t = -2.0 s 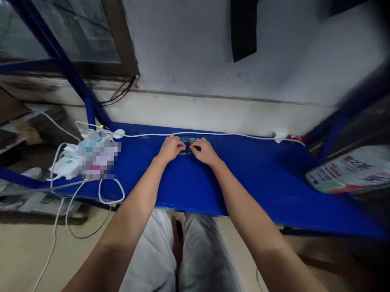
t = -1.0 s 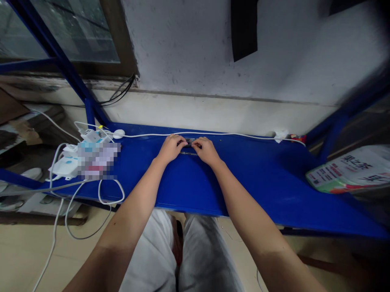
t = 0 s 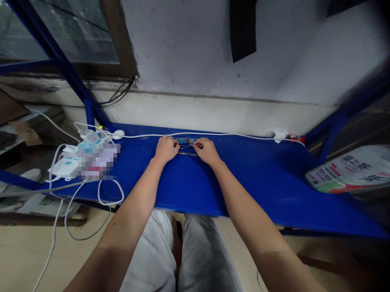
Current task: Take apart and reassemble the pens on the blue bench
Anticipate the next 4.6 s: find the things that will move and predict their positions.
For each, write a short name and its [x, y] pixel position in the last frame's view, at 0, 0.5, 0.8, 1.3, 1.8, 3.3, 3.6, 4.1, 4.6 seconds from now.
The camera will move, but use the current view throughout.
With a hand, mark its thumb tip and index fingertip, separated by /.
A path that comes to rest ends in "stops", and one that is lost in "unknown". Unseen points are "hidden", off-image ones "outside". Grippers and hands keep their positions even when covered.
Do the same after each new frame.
left hand: [178, 144]/[179, 146] [175, 144]/[179, 146] [173, 143]/[178, 145] [173, 146]/[181, 147] [176, 144]/[181, 144] [186, 144]/[190, 143] [185, 143]/[190, 143] [185, 143]/[188, 145] [184, 143]/[187, 146]

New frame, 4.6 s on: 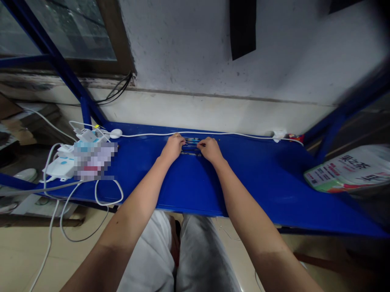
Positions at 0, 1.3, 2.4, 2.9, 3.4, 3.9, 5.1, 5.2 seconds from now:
left hand: [183, 142]/[186, 145] [183, 142]/[186, 142] [182, 145]/[184, 148] [178, 143]/[181, 145] [177, 143]/[181, 146] [177, 143]/[182, 145] [172, 146]/[178, 147] [173, 147]/[178, 148]

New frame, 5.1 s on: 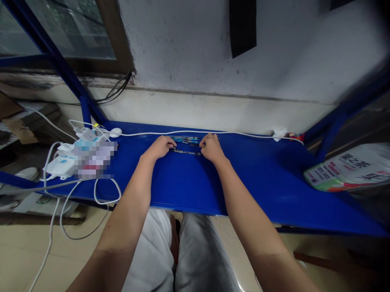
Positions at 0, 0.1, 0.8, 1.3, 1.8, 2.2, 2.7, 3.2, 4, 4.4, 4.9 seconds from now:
black and clear pen: [190, 143] [190, 143] [181, 139] [182, 140] [180, 138] [177, 139] [183, 139] [184, 135] stops
left hand: [171, 145]/[177, 146] [172, 146]/[177, 147] [173, 130]/[171, 132] [177, 131]/[174, 134] [174, 130]/[169, 133] [170, 131]/[164, 134] [176, 132]/[171, 135] [182, 132]/[181, 131] stops
right hand: [205, 147]/[200, 148] [205, 147]/[200, 148] [203, 144]/[199, 146] [202, 144]/[198, 145] [200, 140]/[196, 141] [201, 146]/[197, 147] [196, 143]/[193, 145] [193, 142]/[189, 143] stops

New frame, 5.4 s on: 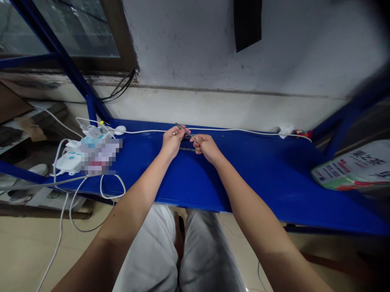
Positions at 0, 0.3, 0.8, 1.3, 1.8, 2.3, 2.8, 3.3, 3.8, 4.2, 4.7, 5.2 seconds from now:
black and clear pen: [186, 133] [190, 133] [194, 128] [192, 129] [195, 129] [195, 129] [195, 129] [191, 132] stops
left hand: [187, 129]/[186, 128] [186, 127]/[184, 128] [181, 123]/[184, 128] [169, 119]/[185, 124] [167, 119]/[186, 126] [168, 119]/[188, 126] [170, 119]/[188, 126] [178, 133]/[181, 132] [175, 130]/[179, 130] [176, 132]/[181, 131] [178, 133]/[182, 131] [183, 139]/[183, 133]
right hand: [192, 135]/[192, 141] [197, 131]/[195, 134] [210, 123]/[196, 126] [210, 125]/[199, 128] [214, 124]/[201, 128] [215, 124]/[202, 127] [213, 124]/[203, 128] [201, 134]/[202, 131] [205, 137]/[202, 130] [200, 139]/[201, 132] [201, 140]/[198, 133] [201, 141]/[199, 135]

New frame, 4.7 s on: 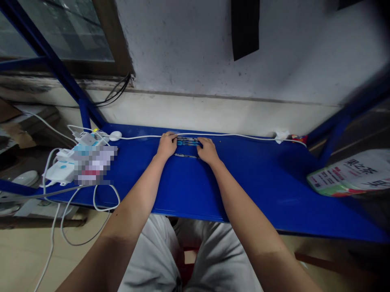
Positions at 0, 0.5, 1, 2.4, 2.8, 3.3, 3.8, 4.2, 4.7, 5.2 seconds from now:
clear grey pen: [187, 156] [187, 156] [187, 156] [187, 156] [187, 156] [187, 156] [187, 156] [187, 155] [187, 141] [186, 143]
left hand: [175, 139]/[180, 136] [180, 145]/[181, 138] [180, 144]/[182, 138] [183, 144]/[183, 140] [183, 147]/[185, 140] [178, 148]/[183, 139] [179, 147]/[183, 138] [169, 140]/[172, 137] [178, 137]/[181, 134] [189, 141]/[186, 140]
right hand: [199, 146]/[196, 139] [198, 147]/[196, 140] [196, 147]/[198, 138] [195, 145]/[198, 137] [196, 145]/[199, 137] [198, 148]/[197, 137] [197, 147]/[195, 138] [192, 153]/[193, 153] [190, 144]/[191, 149] [188, 147]/[191, 154]

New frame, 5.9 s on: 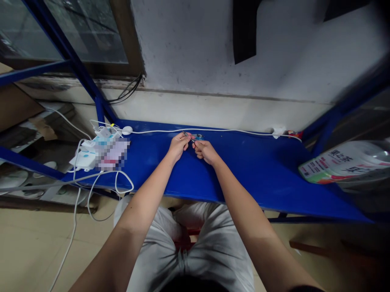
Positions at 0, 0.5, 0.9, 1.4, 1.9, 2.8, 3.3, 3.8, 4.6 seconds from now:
clear grey pen: [190, 139] [188, 139] [188, 138] [189, 138] [188, 138] [176, 136] [176, 136] [181, 136] [183, 136]
left hand: [194, 135]/[190, 135] [192, 132]/[185, 139] [192, 135]/[188, 133] [194, 138]/[191, 136] [195, 139]/[191, 139] [180, 132]/[177, 134] [178, 132]/[175, 134] [184, 130]/[179, 134] [190, 137]/[188, 135]
right hand: [192, 140]/[195, 146] [191, 141]/[194, 147] [192, 144]/[195, 146] [193, 143]/[196, 145] [193, 144]/[197, 146] [202, 146]/[200, 145] [202, 147]/[201, 145] [194, 149]/[197, 145] [207, 143]/[202, 143]

